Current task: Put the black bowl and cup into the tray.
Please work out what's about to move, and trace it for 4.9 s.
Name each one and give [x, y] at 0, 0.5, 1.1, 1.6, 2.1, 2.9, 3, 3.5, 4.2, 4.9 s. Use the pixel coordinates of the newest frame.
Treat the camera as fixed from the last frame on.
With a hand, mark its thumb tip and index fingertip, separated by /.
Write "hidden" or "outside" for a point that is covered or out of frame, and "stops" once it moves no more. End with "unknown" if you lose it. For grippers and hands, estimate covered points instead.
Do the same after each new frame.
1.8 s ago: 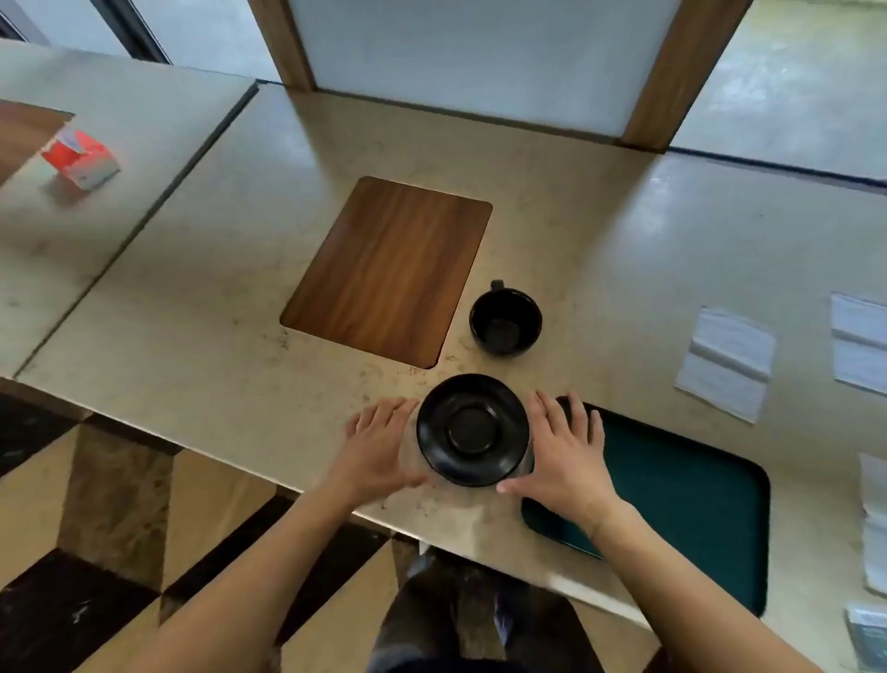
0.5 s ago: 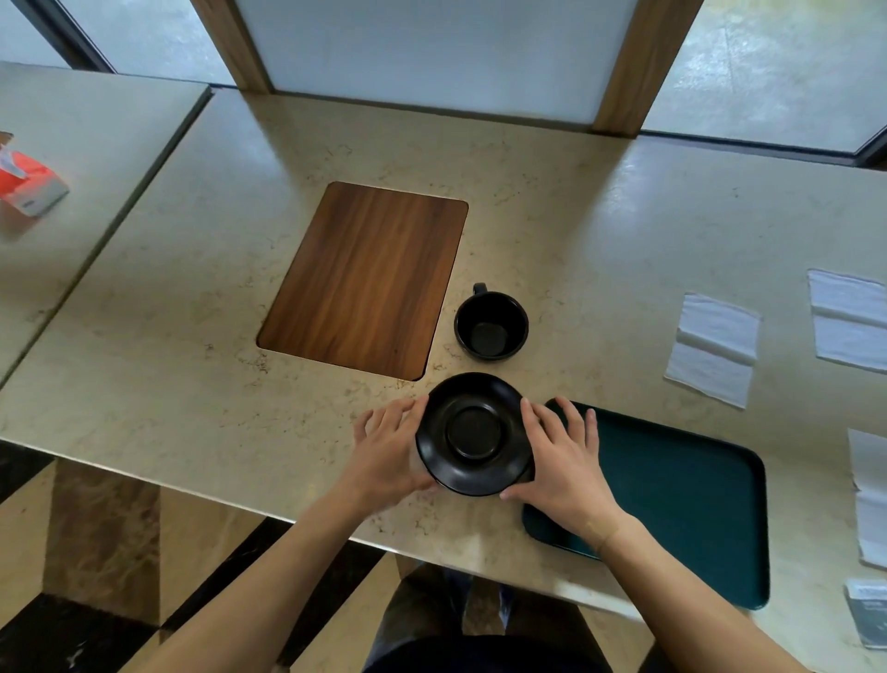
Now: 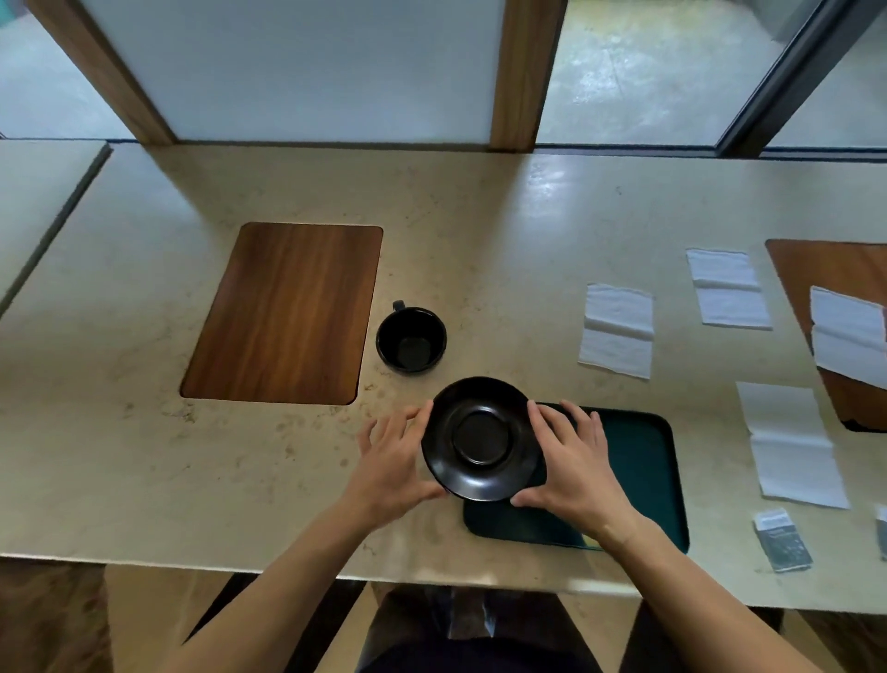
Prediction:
black shallow bowl: [481, 438] [521, 459] [520, 470] [519, 469] [522, 477] stops
black cup with handle: [410, 340] [410, 340] [410, 340] [410, 340] [410, 340] [410, 340] [410, 340] [412, 342] [413, 353] [474, 376]
left hand: [456, 485]/[427, 397] [487, 502]/[470, 410] [490, 512]/[470, 423] [490, 514]/[469, 424] [460, 486]/[440, 412] [373, 357]/[370, 313] [374, 347]/[377, 303] [383, 343]/[403, 301] [373, 354]/[380, 345] [428, 383]/[432, 372]
right hand: [508, 494]/[531, 396] [546, 517]/[575, 420] [549, 525]/[574, 429] [549, 525]/[572, 428] [525, 479]/[550, 399] [417, 384]/[449, 330] [412, 379]/[448, 327] [387, 372]/[444, 320] [405, 386]/[430, 324] [483, 423]/[495, 342]

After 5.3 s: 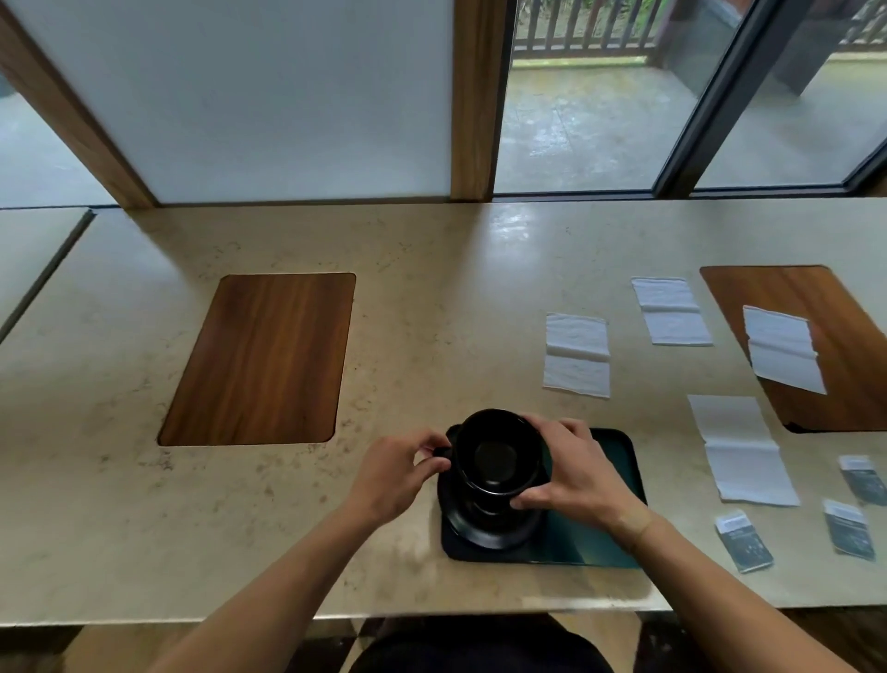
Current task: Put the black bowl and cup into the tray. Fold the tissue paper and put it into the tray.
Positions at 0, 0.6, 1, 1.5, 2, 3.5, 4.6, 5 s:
black cup with handle: [496, 452] [497, 484] stops
left hand: [448, 460]/[448, 443] [452, 490]/[452, 474] [452, 488]/[454, 473] [453, 489]/[452, 465] [480, 431]/[478, 412] [553, 352]/[551, 335] [557, 329]/[555, 330] [547, 342]/[543, 344]
right hand: [510, 504]/[513, 416] [514, 537]/[518, 447] [511, 531]/[521, 440] [511, 537]/[525, 434] [565, 446]/[578, 405] [603, 362]/[603, 345] [606, 339]/[608, 339] [593, 356]/[594, 348]

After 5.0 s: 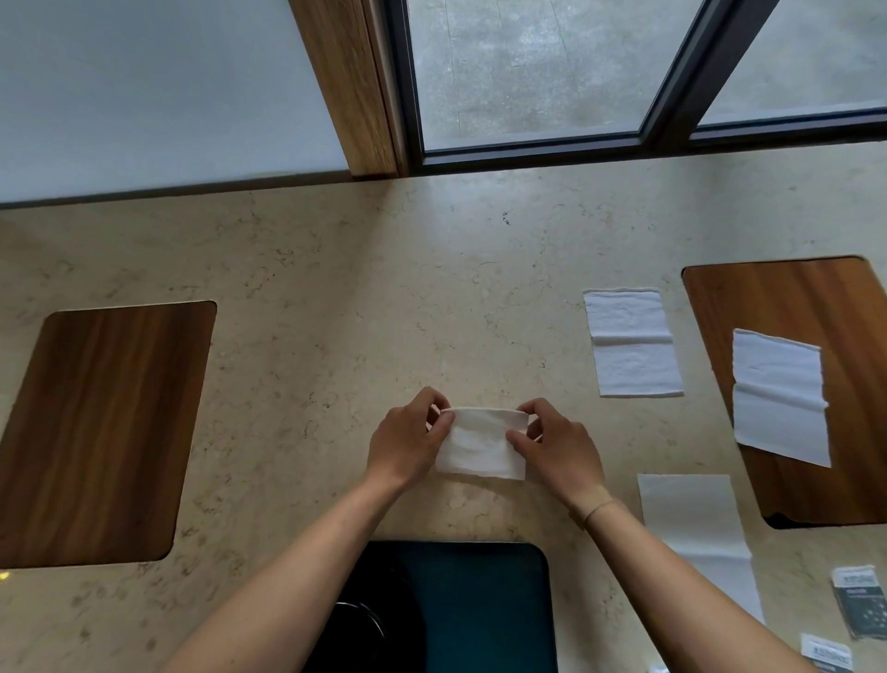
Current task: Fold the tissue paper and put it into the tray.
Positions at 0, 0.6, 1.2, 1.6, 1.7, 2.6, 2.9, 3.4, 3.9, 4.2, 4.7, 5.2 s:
white tissue: [632, 341] [632, 341] [632, 341] [630, 342] [631, 341] [607, 364] [553, 393] [483, 430] [480, 434] [482, 433] [482, 432] [490, 436]
left hand: [450, 409]/[445, 411] [446, 404]/[440, 403] [551, 369]/[546, 351] [603, 339]/[596, 321] [605, 337]/[599, 325] [575, 334]/[572, 335] [518, 366]/[516, 365] [446, 424]/[445, 429] [447, 431]/[441, 437] [448, 429]/[442, 431] [448, 429]/[440, 430] [450, 428]/[441, 420]
right hand: [511, 427]/[516, 411] [509, 416]/[519, 394] [630, 369]/[640, 348] [659, 348]/[666, 326] [657, 346]/[665, 330] [634, 361]/[641, 356] [587, 385]/[590, 383] [514, 422]/[519, 414] [509, 424]/[517, 406] [511, 426]/[520, 405] [509, 427]/[523, 398] [522, 426]/[536, 396]

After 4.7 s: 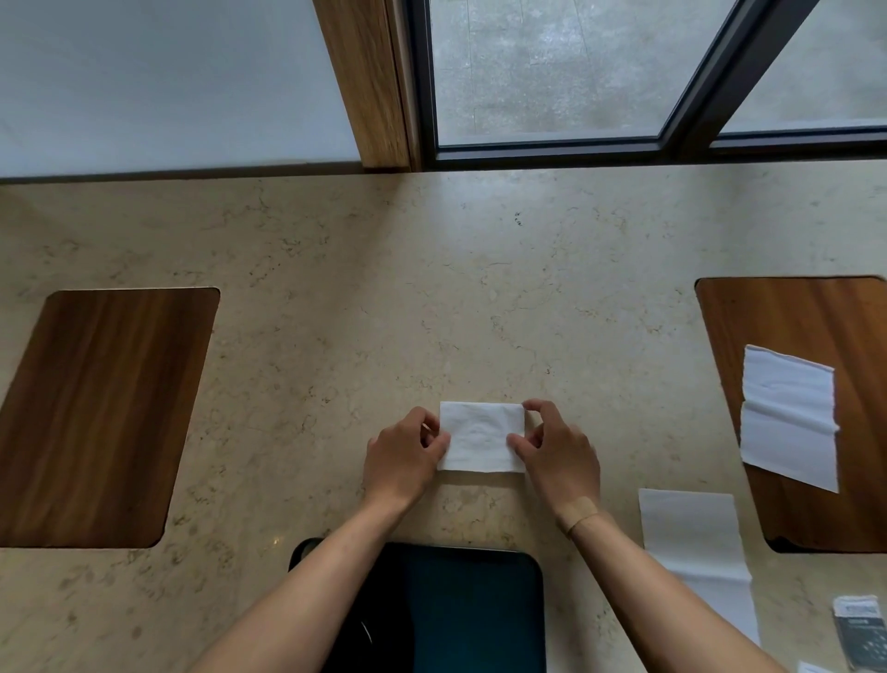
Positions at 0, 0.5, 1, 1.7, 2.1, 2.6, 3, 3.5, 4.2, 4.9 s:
white tissue: [789, 418] [789, 418] [789, 418] [789, 418] [789, 418] [791, 416] [805, 421] [799, 446] [590, 451] [484, 449]
left hand: [448, 431]/[440, 431] [450, 431]/[441, 422] [514, 444]/[511, 414] [765, 437]/[761, 401] [775, 415]/[764, 388] [759, 403]/[751, 395] [773, 402]/[768, 400] [764, 404]/[760, 403] [530, 443]/[532, 438] [437, 440]/[438, 442]
right hand: [510, 433]/[526, 404] [524, 432]/[540, 403] [600, 473]/[624, 438] [875, 483]/outside [858, 447]/[872, 420] [817, 433]/[827, 422] [840, 431]/[846, 425] [830, 454]/[831, 446] [635, 442]/[636, 435] [521, 441]/[526, 434]

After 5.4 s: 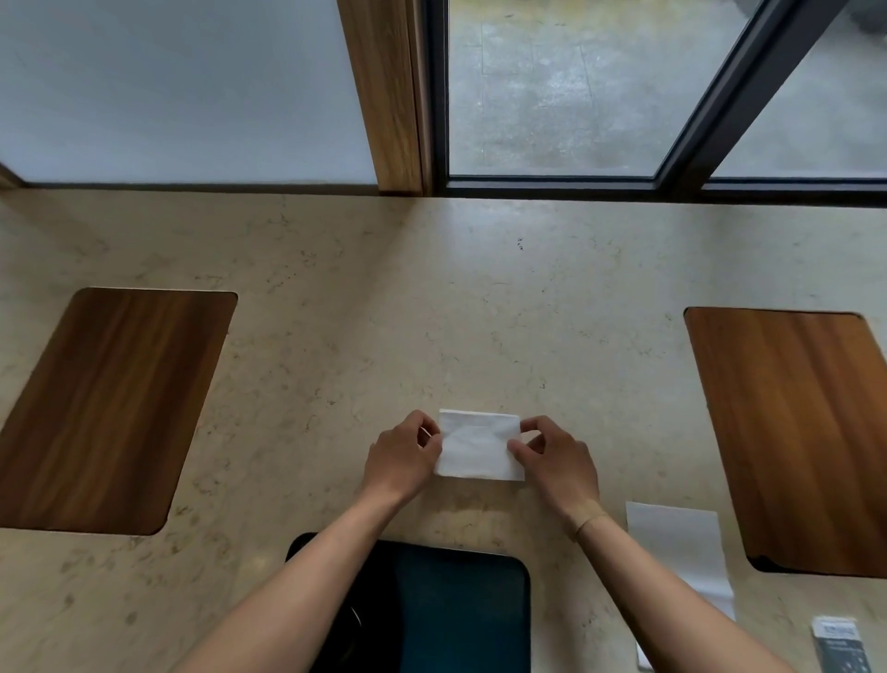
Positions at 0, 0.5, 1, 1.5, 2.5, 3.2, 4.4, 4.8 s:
white tissue: [682, 572] [682, 572] [682, 572] [682, 572] [681, 588] [678, 588] [534, 483] [485, 453]
left hand: [438, 435]/[437, 438] [441, 432]/[439, 427] [437, 429]/[433, 422] [460, 433]/[457, 426] [665, 596]/[652, 559] [654, 578]/[645, 571] [506, 490]/[502, 492] [449, 452]/[447, 455]
right hand: [508, 436]/[515, 426] [506, 441]/[519, 425] [501, 442]/[519, 429] [553, 450]/[567, 437] [723, 620]/[729, 590] [724, 599]/[729, 592] [579, 500]/[582, 491] [521, 469]/[525, 465]

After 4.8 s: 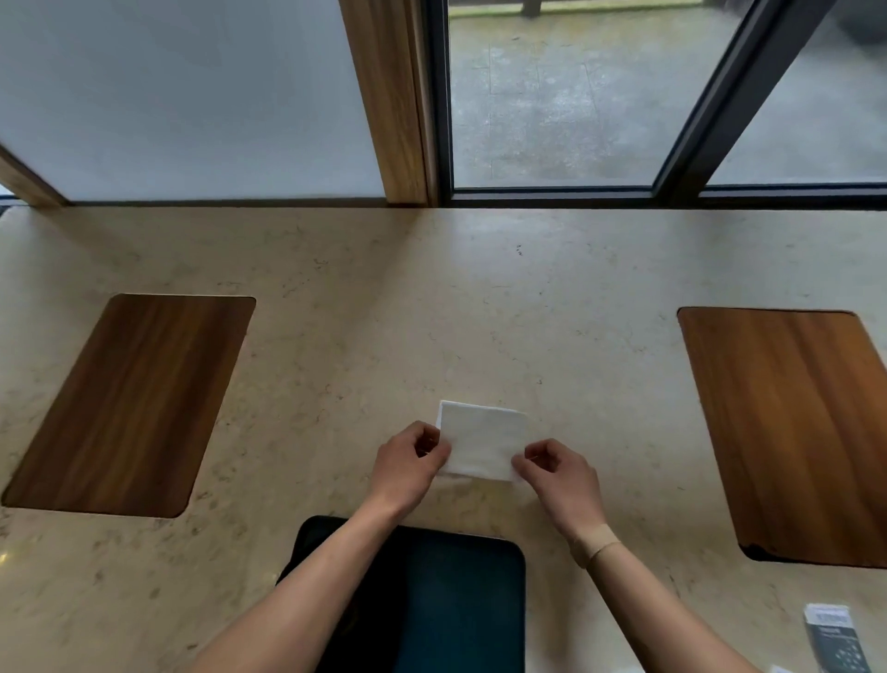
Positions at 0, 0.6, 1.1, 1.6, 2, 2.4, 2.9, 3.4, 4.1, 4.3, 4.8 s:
white tissue: [482, 443] [476, 435] [477, 435] [474, 436] [474, 437] [473, 440] [473, 449] [471, 515] [465, 595] [462, 592] [463, 587]
left hand: [448, 440]/[446, 443] [440, 430]/[438, 433] [443, 435]/[438, 436] [436, 430]/[429, 428] [451, 419]/[444, 395] [450, 417]/[445, 405] [448, 428]/[440, 422] [442, 476]/[430, 473] [425, 544]/[421, 545] [427, 542]/[421, 541] [432, 538]/[417, 529]
right hand: [515, 456]/[520, 453] [507, 447]/[510, 446] [511, 448]/[513, 449] [508, 447]/[519, 444] [498, 430]/[512, 406] [500, 429]/[507, 419] [503, 437]/[508, 436] [507, 496]/[513, 491] [493, 585]/[506, 544] [484, 582]/[504, 537] [484, 579]/[507, 531]

